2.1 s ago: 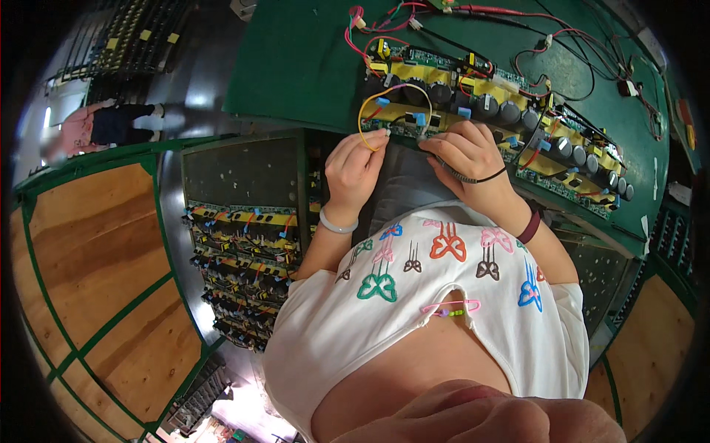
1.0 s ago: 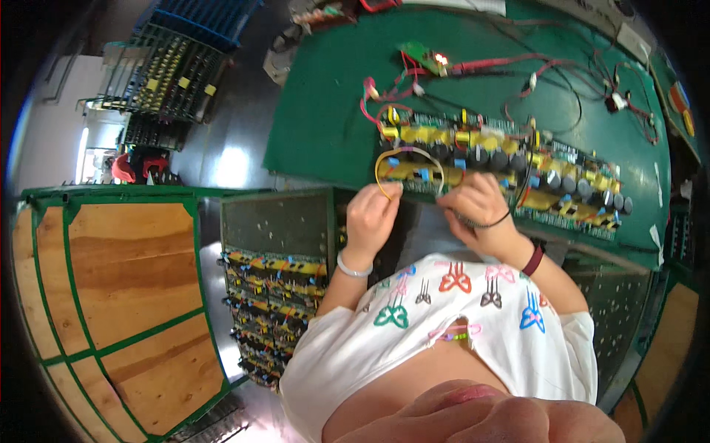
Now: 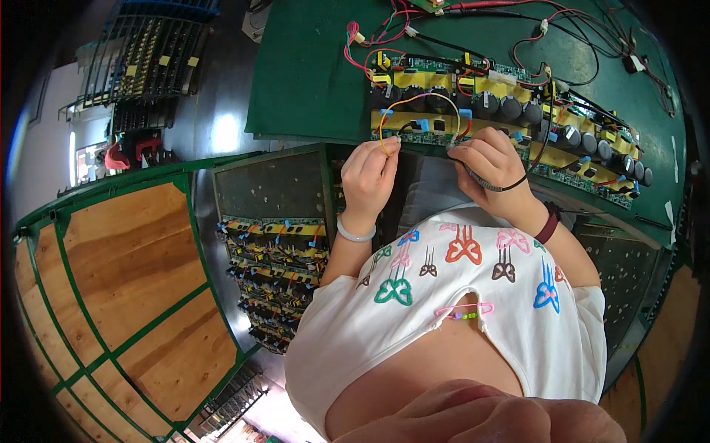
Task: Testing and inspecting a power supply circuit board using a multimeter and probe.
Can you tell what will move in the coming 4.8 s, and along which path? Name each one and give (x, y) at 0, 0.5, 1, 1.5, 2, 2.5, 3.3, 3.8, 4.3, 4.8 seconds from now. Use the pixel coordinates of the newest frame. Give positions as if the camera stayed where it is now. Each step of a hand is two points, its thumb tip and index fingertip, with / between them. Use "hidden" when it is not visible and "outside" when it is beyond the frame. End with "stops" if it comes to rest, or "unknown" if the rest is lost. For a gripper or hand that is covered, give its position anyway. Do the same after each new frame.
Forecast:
yellow and white jumper wire: (419, 96) (419, 94) (417, 74) (400, 68) (399, 65) (400, 66) (396, 67) (379, 59) (377, 62) (375, 64)
black multimeter probe: (477, 178) (468, 172) (509, 141) (496, 71) (486, 62) (480, 54) (464, 59) (462, 56) (459, 57) (455, 60)
left hand: (394, 149)/(394, 147) (396, 148)/(395, 146) (379, 135)/(377, 133) (384, 143)/(381, 139) (392, 146)/(391, 144) (392, 145)/(390, 142) stops
right hand: (463, 168)/(456, 153) (462, 172)/(458, 157) (485, 135)/(485, 128) (457, 69)/(467, 68) (449, 66)/(459, 61) (450, 57)/(459, 53) (450, 65)/(456, 59) (432, 56)/(443, 53) stops

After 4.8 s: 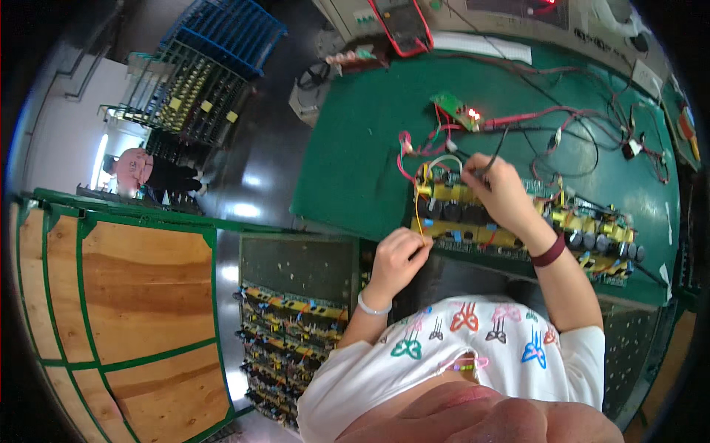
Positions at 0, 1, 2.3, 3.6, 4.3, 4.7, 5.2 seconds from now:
yellow and white jumper wire: (424, 177) (438, 170) (647, 259) (655, 243) stops
black multimeter probe: (484, 171) (513, 164) (591, 202) hidden hidden hidden hidden
black cable with white connector: (523, 193) (523, 193) (523, 193) (526, 183) (520, 173) (512, 134) (540, 137)
left hand: (430, 245)/(424, 244) (425, 243)/(423, 241) (641, 290)/(638, 289) (516, 187)/(512, 181) (501, 170)/(502, 169) (494, 161)/(492, 142) (391, 171)/(391, 164)
right hand: (468, 176)/(474, 171) (497, 172)/(501, 172) (632, 147)/(639, 133) (550, 189)/(549, 185) (563, 181)/(559, 174) (562, 167)/(563, 155) (549, 181)/(548, 171)

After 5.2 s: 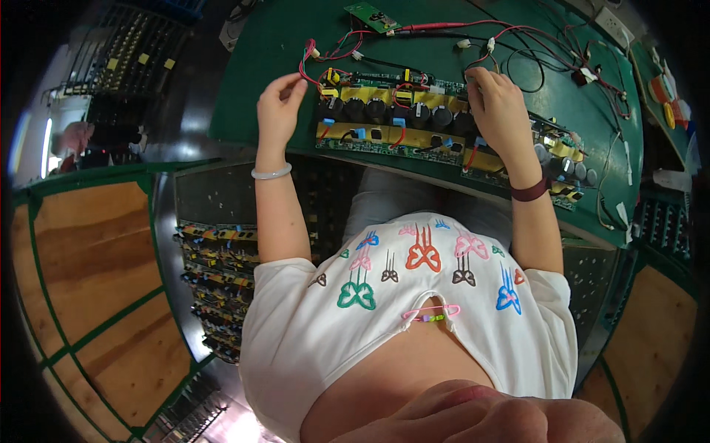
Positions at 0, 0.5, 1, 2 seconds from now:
red and black lead with white plug: (469, 66) (470, 69) (471, 69) (480, 87)
pink wire lead with white connector: (308, 53) (315, 51) (314, 42) (322, 43)
left hand: (300, 82)/(301, 76) (312, 86)/(316, 81) (310, 69)/(311, 70) (428, 129)/(436, 103)
right hand: (472, 85)/(472, 75) (470, 87)/(472, 80) (469, 89)/(472, 82) (562, 179)/(561, 152)

